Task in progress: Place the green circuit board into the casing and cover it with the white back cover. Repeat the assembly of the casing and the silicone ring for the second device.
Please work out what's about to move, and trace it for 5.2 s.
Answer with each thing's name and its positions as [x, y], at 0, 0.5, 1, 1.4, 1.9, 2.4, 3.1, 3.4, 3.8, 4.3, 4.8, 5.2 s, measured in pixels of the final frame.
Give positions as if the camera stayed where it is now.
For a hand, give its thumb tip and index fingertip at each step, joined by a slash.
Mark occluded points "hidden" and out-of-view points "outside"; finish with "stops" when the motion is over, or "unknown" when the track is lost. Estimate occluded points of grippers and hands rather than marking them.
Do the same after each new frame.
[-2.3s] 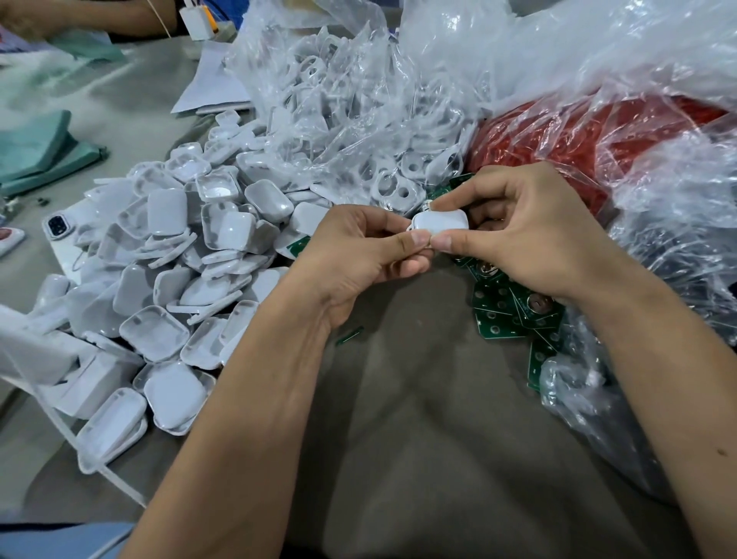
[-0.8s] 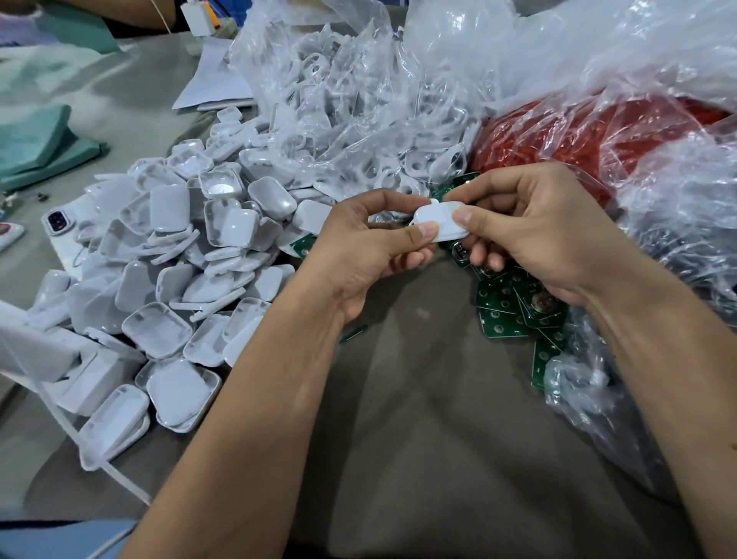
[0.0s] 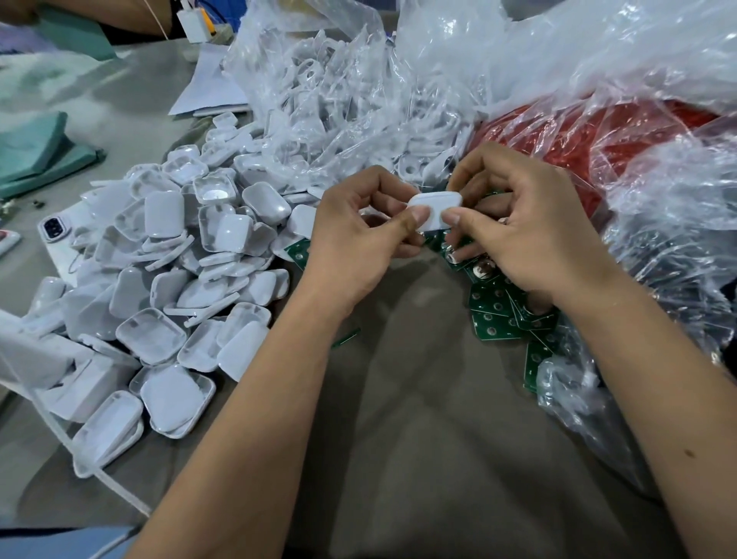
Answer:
assembled white device with red-rimmed black window: [434, 210] [435, 214] [428, 191] [441, 199] [442, 196] [444, 195] outside outside hidden hidden hidden hidden
left hand: [422, 212]/[412, 208] [417, 217]/[409, 216] [387, 173]/[408, 184] [419, 185]/[432, 191] [421, 182]/[429, 196] [422, 181]/[427, 198] [504, 28]/[510, 35] [529, 7]/[517, 28] [513, 76]/[518, 68] [605, 156]/[590, 173] [323, 142]/[335, 137] [317, 163]/[319, 159]
right hand: [446, 213]/[454, 195] [443, 211]/[462, 205] [445, 192]/[431, 195] [457, 194]/[438, 210] [463, 196]/[441, 203] [458, 189]/[442, 196] outside outside outside/[595, 16] outside [388, 109]/[373, 114] [372, 181]/[353, 155]

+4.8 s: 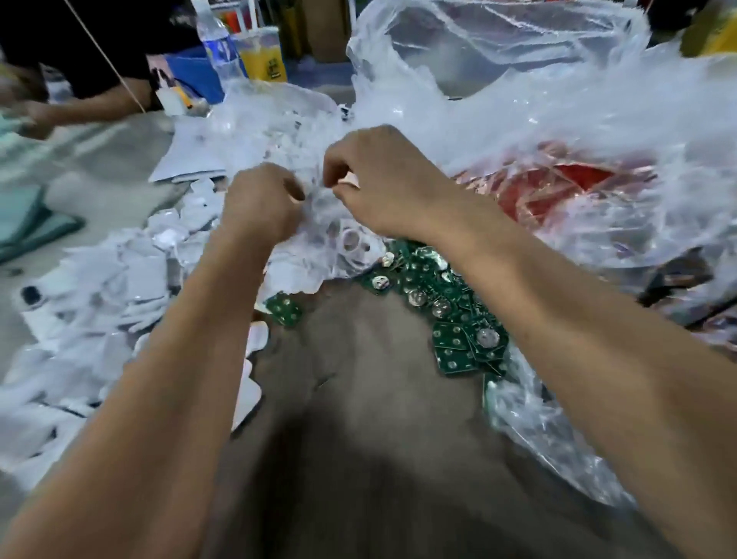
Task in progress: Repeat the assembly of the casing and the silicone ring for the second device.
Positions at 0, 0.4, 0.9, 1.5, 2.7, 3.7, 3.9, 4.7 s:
white front casing with cutouts: hidden hidden [347, 189] [348, 198] [581, 255] [533, 232] [524, 223] [422, 245]
red silicone ring: hidden hidden hidden hidden hidden hidden [535, 159] [451, 180]
left hand: [290, 206]/[301, 200] [286, 223]/[287, 220] [257, 218]/[266, 204] [310, 164]/[305, 136] [578, 252]/[572, 242] [528, 228]/[532, 224] [514, 224]/[524, 218] [426, 246]/[428, 234]
right hand: [343, 181]/[331, 185] [336, 237]/[318, 215] [361, 176]/[348, 169] [367, 200]/[374, 192] [622, 333]/[643, 327] [570, 160]/[553, 154] [571, 164]/[550, 148] [455, 185]/[456, 163]

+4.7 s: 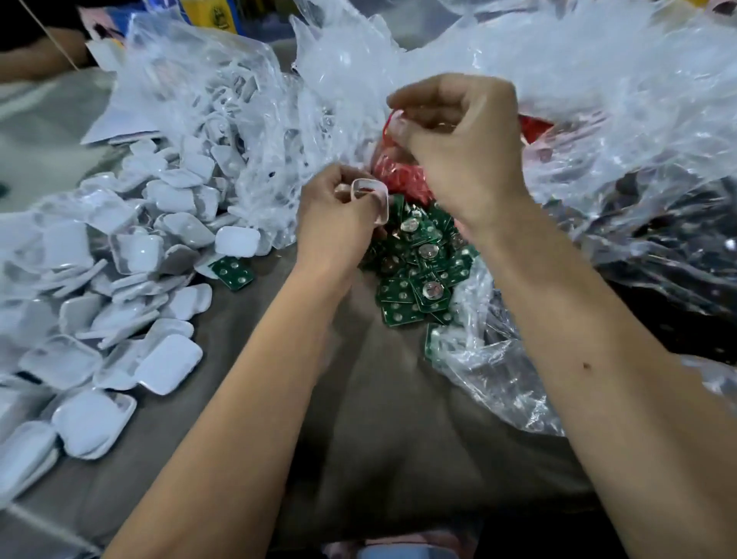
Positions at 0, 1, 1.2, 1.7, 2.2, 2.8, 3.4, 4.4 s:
white front casing with cutouts: [370, 199] [334, 210] [333, 210] [333, 212] [339, 210] [327, 219] [361, 212] [365, 210]
red silicone ring: [393, 127] [381, 199] [378, 198] [378, 201] [393, 195] [385, 200] [368, 202] [367, 205]
left hand: [375, 201]/[375, 188] [371, 217]/[366, 210] [377, 221]/[367, 205] [377, 221]/[365, 210] [337, 203]/[340, 194] [315, 210]/[336, 202] [347, 211]/[366, 194] [350, 223]/[368, 187]
right hand: [397, 132]/[398, 108] [376, 192]/[374, 185] [380, 192]/[376, 184] [383, 197]/[371, 188] [384, 192]/[384, 187] [392, 200]/[375, 195] [377, 198]/[373, 190] [378, 195]/[378, 189]

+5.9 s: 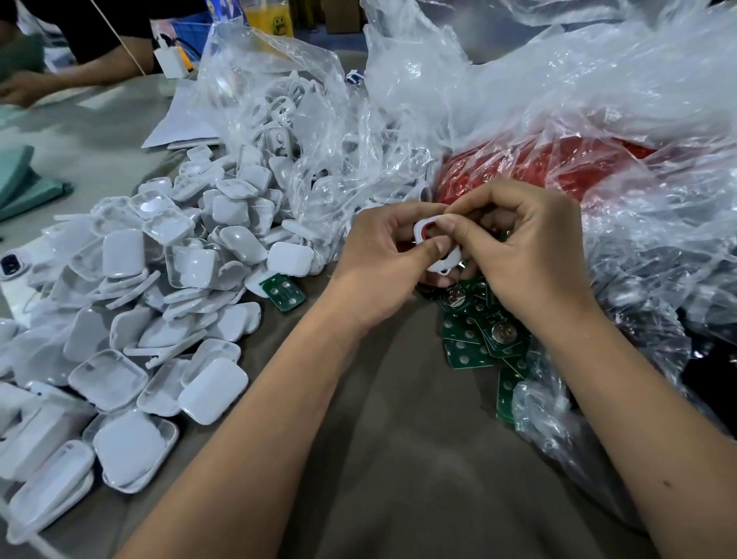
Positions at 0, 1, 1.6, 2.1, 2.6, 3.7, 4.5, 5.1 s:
white front casing with cutouts: [438, 243] [426, 236] [433, 239] [432, 238] [436, 237] [431, 237] [432, 249] [442, 224]
left hand: [439, 244]/[449, 219] [436, 248]/[438, 210] [430, 247]/[441, 188] [429, 246]/[441, 194] [435, 252]/[449, 202] [438, 245]/[449, 213] [442, 248]/[453, 218] [432, 227]/[439, 217]
right hand: [443, 218]/[452, 218] [438, 229]/[444, 232] [450, 226]/[456, 231] [452, 225]/[457, 229] [450, 228]/[455, 231] [448, 229]/[453, 233] [442, 232]/[454, 235] [451, 224]/[461, 216]

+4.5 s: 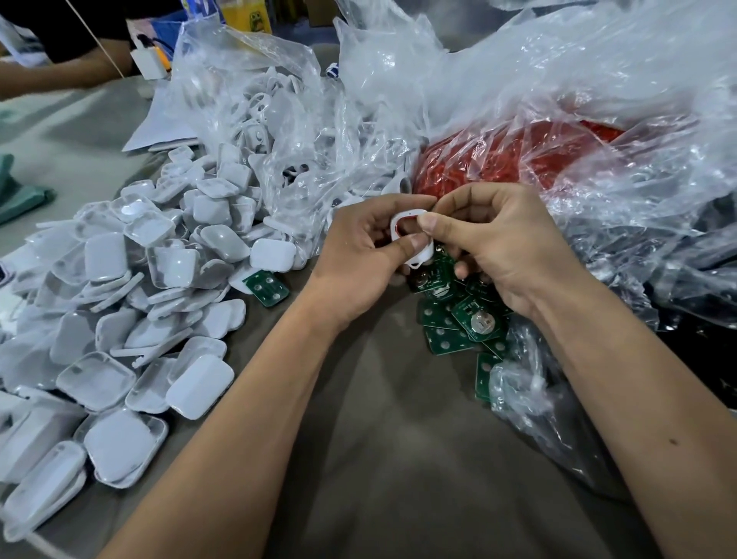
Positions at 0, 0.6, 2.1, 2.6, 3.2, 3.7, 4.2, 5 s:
white front casing with cutouts: [411, 237] [418, 212] [588, 221] [584, 237] [360, 224] [375, 222] [401, 224] [412, 235]
red silicone ring: [409, 226] [421, 215] hidden [597, 234] hidden hidden [402, 219] [420, 237]
black oval component: hidden hidden hidden [705, 283] [423, 220] [418, 222] [429, 222] [422, 236]
left hand: [421, 236]/[430, 206] [409, 216]/[416, 205] [666, 189]/[598, 240] [617, 259]/[605, 226] [354, 203]/[348, 202] [364, 200]/[391, 204] [419, 240]/[403, 205] [432, 261]/[421, 222]
right hand: [420, 221]/[432, 223] [427, 212]/[437, 203] [642, 339]/[635, 308] [666, 263]/[663, 263] [427, 232]/[416, 216] [412, 241]/[407, 217] [430, 219]/[429, 213] [413, 245]/[423, 202]

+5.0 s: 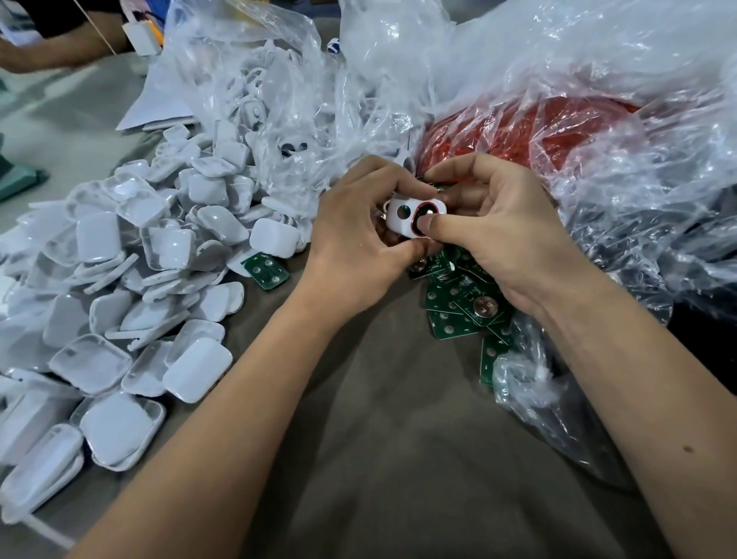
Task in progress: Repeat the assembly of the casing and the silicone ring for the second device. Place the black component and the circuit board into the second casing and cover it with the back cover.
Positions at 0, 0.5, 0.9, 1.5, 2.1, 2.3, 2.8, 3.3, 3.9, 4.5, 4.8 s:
white front casing with cutouts: [416, 217] [413, 217] [416, 194] [399, 180] [408, 183] [410, 171] [443, 139] [448, 147] [450, 148] [449, 147] [423, 162]
red silicone ring: [425, 218] [422, 219] [422, 201] hidden hidden hidden hidden hidden hidden hidden hidden
black oval component: [426, 218] [422, 219] [422, 201] [419, 190] [415, 178] [414, 174] [445, 147] [449, 157] [452, 159] [450, 156] [423, 170]
left hand: [437, 244]/[425, 202] [434, 246]/[425, 203] [430, 226]/[412, 168] [397, 183]/[408, 178] [399, 180]/[416, 177] [400, 173]/[418, 166] [426, 143]/[459, 126] [436, 140]/[465, 130] [434, 147]/[464, 131] [436, 142]/[470, 123] [410, 159]/[441, 148]
right hand: [417, 227]/[428, 182] [413, 227]/[428, 186] [424, 202]/[445, 173] [410, 183]/[419, 171] [419, 160]/[409, 163] [424, 119]/[420, 129] [640, 60]/[628, 55] [624, 46]/[626, 53] [635, 47]/[632, 36] outside [470, 63]/[488, 56]

